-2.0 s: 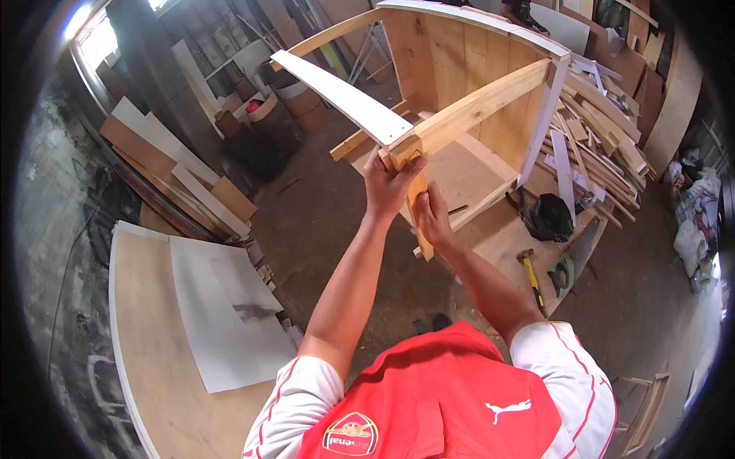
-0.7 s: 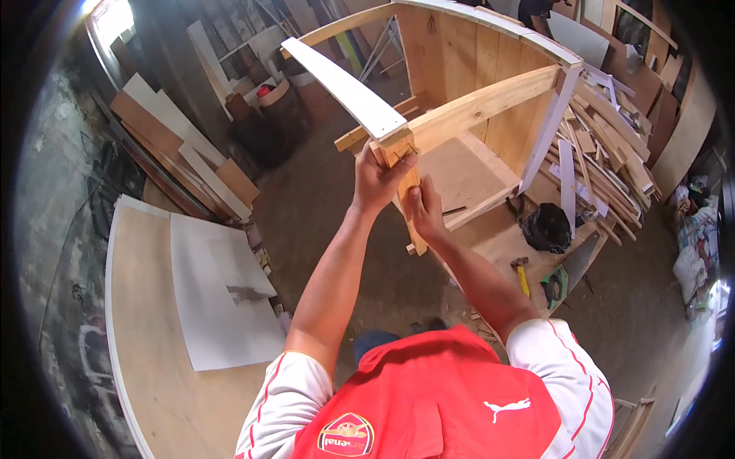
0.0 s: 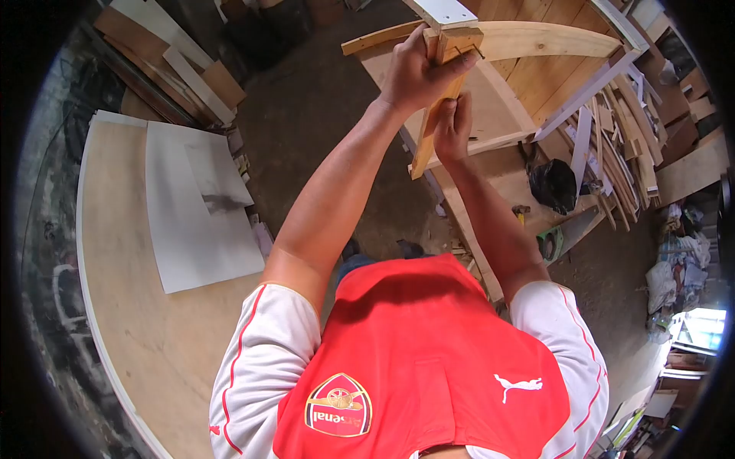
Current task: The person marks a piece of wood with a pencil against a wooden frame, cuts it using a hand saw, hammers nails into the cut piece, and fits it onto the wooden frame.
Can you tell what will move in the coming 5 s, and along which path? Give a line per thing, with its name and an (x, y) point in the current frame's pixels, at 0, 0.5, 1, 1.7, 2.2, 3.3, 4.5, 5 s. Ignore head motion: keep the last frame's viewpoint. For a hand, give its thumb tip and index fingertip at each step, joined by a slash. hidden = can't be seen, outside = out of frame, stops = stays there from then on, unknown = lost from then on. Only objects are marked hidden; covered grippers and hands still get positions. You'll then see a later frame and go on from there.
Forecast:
tapered wood piece with nails: (438, 106) (444, 94) (448, 98) (450, 95) (449, 95) (454, 99) (449, 87) (454, 89)
right hand: (452, 96)/(445, 100) (454, 95)/(447, 99) (455, 97)/(444, 96) (457, 95)/(446, 91) (457, 96)/(447, 97) (475, 62)/(493, 60) (460, 45)/(449, 14) (511, 60)/(528, 37)

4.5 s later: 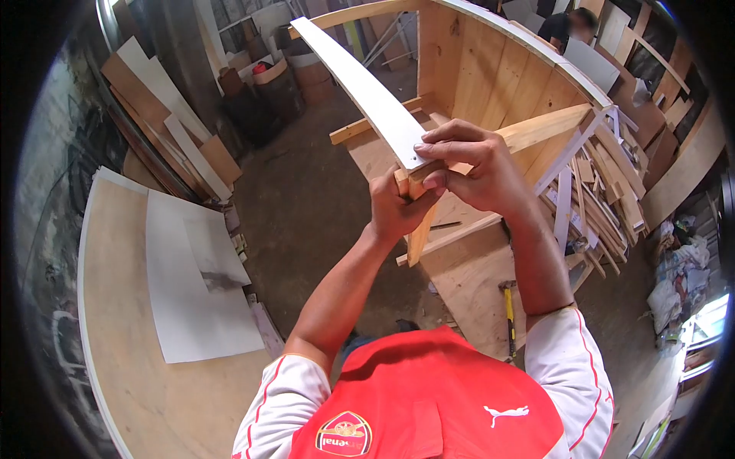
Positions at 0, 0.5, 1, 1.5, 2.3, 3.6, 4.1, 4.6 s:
tapered wood piece with nails: (420, 220) (426, 217) (438, 218) (435, 222) (434, 236) (440, 233) (441, 226) (434, 227)
yellow-handled hammer: (509, 312) (509, 306) (509, 302) (497, 286) (469, 233) (484, 251) (491, 250) (453, 247)
right hand: (429, 180)/(418, 152) (477, 184)/(493, 157) (500, 305)/(516, 301) (494, 288)/(501, 284) (448, 241)/(459, 227) (453, 246)/(459, 244) (481, 262)/(485, 258) (435, 259)/(448, 242)

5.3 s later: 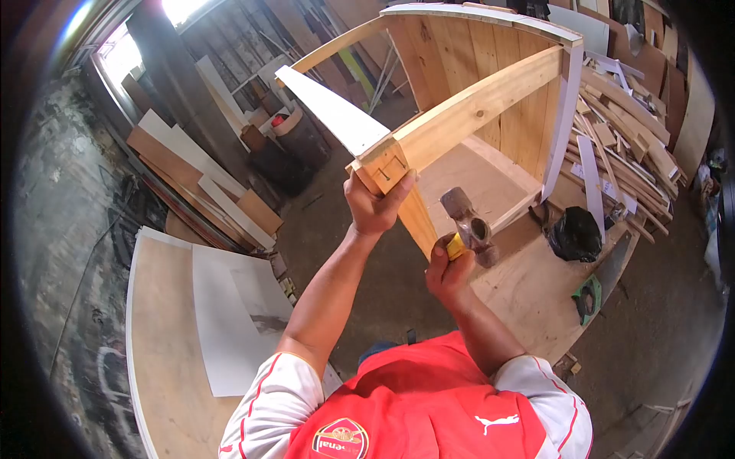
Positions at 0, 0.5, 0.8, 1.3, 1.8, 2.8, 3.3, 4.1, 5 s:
yellow-handled hammer: (462, 239) (471, 261) (469, 243) (494, 219) (526, 273) (528, 286) stops
left hand: (408, 176)/(393, 156) (408, 177)/(393, 157) (408, 175)/(393, 155) (406, 176)/(392, 161) (404, 182)/(384, 162) (410, 199)/(391, 175) (386, 250)/(379, 203) (368, 239)/(378, 223) (374, 276)/(378, 263)
right hand: (435, 244)/(439, 230) (433, 251)/(428, 238) (437, 243)/(443, 234) (479, 233)/(485, 227) (526, 289)/(534, 284) (497, 305)/(510, 293) (486, 297)/(502, 287) (399, 246)/(425, 232) (515, 195)/(527, 191)

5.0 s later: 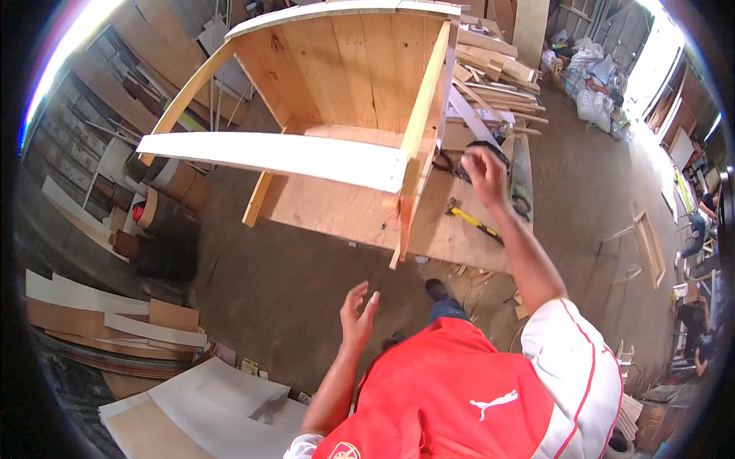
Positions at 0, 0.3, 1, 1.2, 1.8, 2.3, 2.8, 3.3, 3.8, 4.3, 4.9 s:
wooden frame with white strips: (333, 115) (333, 115) (344, 134) (340, 136) (339, 138) (336, 141) (337, 145) (344, 151) (379, 141) stops
tapered wood piece with nails: (407, 212) (407, 212) (405, 210) (400, 213) (354, 233) (315, 250) (304, 263) (300, 285) (325, 244) (325, 244) (339, 267)
left hand: (376, 298)/(365, 285) (424, 249)/(367, 212) (378, 244)/(352, 177) (348, 256)/(340, 190) (280, 273)/(282, 225) (229, 309)/(235, 261) (219, 310)/(226, 259) (274, 303)/(274, 288) (345, 308)/(331, 294) (346, 295)/(339, 285) (346, 290)/(343, 283)
right hand: (464, 159)/(468, 152) (455, 39)/(470, 20) (446, 22)/(448, 7) (446, 21)/(448, 8) (444, 30)/(448, 17) (439, 39)/(446, 22) (439, 39)/(447, 23) (444, 52)/(462, 35) (384, 286)/(378, 267) (369, 282)/(352, 269) (359, 288)/(353, 277)

